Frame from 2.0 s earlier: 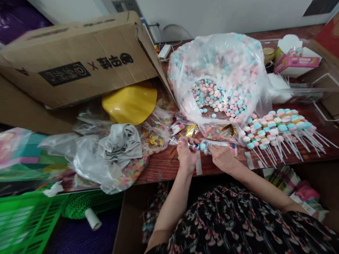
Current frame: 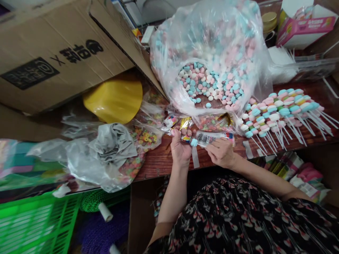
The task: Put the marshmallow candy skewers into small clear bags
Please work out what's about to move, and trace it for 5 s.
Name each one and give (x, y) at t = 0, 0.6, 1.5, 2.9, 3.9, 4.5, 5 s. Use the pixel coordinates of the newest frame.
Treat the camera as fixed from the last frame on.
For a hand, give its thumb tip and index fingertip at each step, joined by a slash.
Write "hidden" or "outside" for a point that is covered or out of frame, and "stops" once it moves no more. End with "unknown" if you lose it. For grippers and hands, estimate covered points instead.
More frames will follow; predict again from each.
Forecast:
marshmallow candy skewer: (188, 139) (187, 137) (185, 142) (195, 140) (193, 141) (195, 142) (191, 141)
small clear printed bag: (175, 133) (180, 134) (168, 133) (183, 129) (180, 134) (179, 139) (179, 137)
left hand: (177, 129)/(180, 130) (188, 137)/(190, 135) (178, 136)/(180, 139) (186, 128)/(195, 132) (184, 129)/(190, 134) (179, 131)/(188, 136) (180, 131)/(190, 136)
right hand: (208, 148)/(210, 153) (203, 146)/(205, 153) (204, 152)/(205, 155) (204, 140)/(202, 138) (212, 149)/(211, 145) (218, 147)/(216, 149) (212, 148)/(213, 152)

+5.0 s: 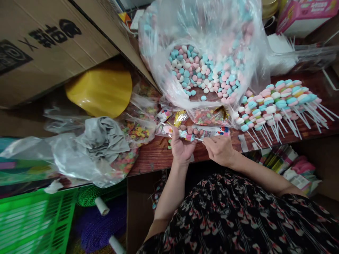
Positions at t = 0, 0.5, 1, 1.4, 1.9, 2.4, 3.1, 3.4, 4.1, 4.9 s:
small clear printed bag: (172, 131) (172, 130) (171, 131) (173, 130) (174, 132) (175, 132) (173, 134) (173, 133) (175, 134) (180, 131)
left hand: (173, 125)/(183, 130) (174, 125)/(185, 130) (165, 125)/(177, 131) (170, 125)/(181, 133) (168, 127)/(184, 133) (173, 127)/(187, 129) (170, 124)/(179, 134) (163, 124)/(177, 133) (164, 127)/(179, 134) (185, 127)/(196, 133)
right hand: (207, 142)/(207, 146) (205, 144)/(206, 147) (200, 150)/(202, 153) (199, 154)/(200, 157) (203, 143)/(202, 145) (202, 144)/(202, 147) (204, 144)/(205, 150) (208, 143)/(207, 145) (210, 141)/(208, 143) (203, 142)/(203, 145)

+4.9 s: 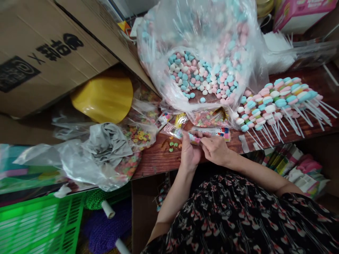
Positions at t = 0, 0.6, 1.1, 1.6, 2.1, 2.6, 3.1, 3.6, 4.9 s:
marshmallow candy skewer: (190, 137) (184, 129) (205, 132) (205, 141) (203, 151) (205, 148) (205, 148) hidden (157, 151)
small clear printed bag: (180, 134) (180, 125) (205, 129) (206, 138) (204, 148) (205, 147) (205, 148) hidden (157, 146)
left hand: (185, 130)/(196, 136) (194, 132)/(197, 137) (193, 146)/(206, 146) (210, 149)/(206, 156) (207, 158)/(203, 163) (210, 156)/(213, 153) (208, 156)/(207, 160) (207, 164)/(209, 163) (159, 163)/(163, 168)
right hand: (203, 144)/(203, 146) (204, 135)/(195, 128) (204, 128)/(200, 130) (203, 137)/(203, 138) (209, 152)/(198, 154) (206, 149)/(205, 147) (208, 149)/(204, 148) (212, 155)/(210, 156) (161, 151)/(158, 156)

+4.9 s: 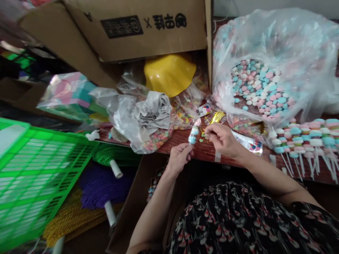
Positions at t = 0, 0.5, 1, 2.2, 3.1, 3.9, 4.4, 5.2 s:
marshmallow candy skewer: (194, 134) (245, 127) (253, 129) (270, 184) (266, 132) (249, 138) (200, 170) hidden
small clear printed bag: (195, 130) (248, 123) (257, 125) (278, 191) (268, 129) (247, 138) (196, 170) hidden
gold twist tie: (204, 132) (238, 137) (246, 138) (256, 171) hidden hidden (204, 171) hidden
small clear printed bag: (248, 143) (248, 143) (248, 143) (248, 143) (248, 143) (248, 143) (248, 143) (248, 135)
left hand: (192, 145)/(192, 152) (240, 138)/(235, 146) (247, 138)/(239, 146) (263, 173)/(252, 176) (274, 158)/(272, 156) (250, 144)/(262, 141) (195, 171)/(201, 170) (237, 141)/(240, 141)
right hand: (207, 135)/(203, 138) (246, 139)/(236, 135) (253, 139)/(249, 136) (263, 173)/(256, 172) (268, 136)/(265, 141) (254, 142)/(255, 147) (231, 162)/(229, 166) (316, 163)/(307, 160)

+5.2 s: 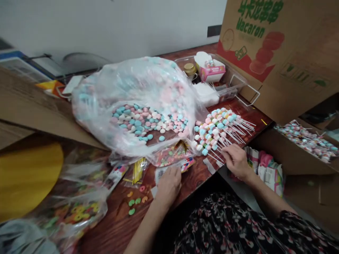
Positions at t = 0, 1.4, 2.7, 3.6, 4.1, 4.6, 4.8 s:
marshmallow candy skewer: (202, 149) (199, 149) (195, 150) (170, 161) (200, 150) (200, 157) (199, 157)
left hand: (176, 176)/(180, 173) (176, 175)/(180, 175) (174, 172)/(173, 177) (180, 175)/(180, 178) (178, 175)/(176, 179) (177, 174)/(178, 175) (178, 173)/(176, 178)
right hand: (224, 153)/(221, 154) (213, 158)/(211, 159) (208, 160)/(206, 163) (185, 166)/(180, 167) (215, 155)/(212, 155) (215, 158)/(212, 159) (214, 158)/(211, 160)

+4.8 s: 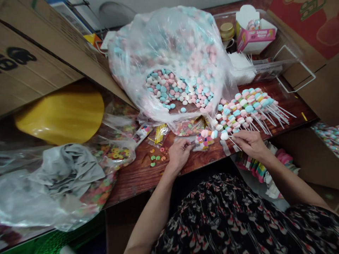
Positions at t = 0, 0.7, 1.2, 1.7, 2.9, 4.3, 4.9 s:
marshmallow candy skewer: (217, 135) (216, 140) (211, 143) (210, 145) (201, 152) (187, 157) (179, 170)
small clear printed bag: (195, 143) (194, 142) (195, 143) (199, 147) (196, 154) (185, 158) (178, 173)
left hand: (193, 145)/(190, 148) (192, 145)/(190, 148) (194, 148)/(193, 151) (205, 152)/(204, 149) (207, 160)/(201, 157) (195, 157)/(196, 155) (181, 161)/(185, 163)
right hand: (234, 139)/(230, 140) (234, 142)/(230, 143) (230, 139)/(228, 143) (229, 141)/(225, 142) (216, 145)/(215, 147) (195, 155)/(190, 155) (181, 149)/(185, 154)

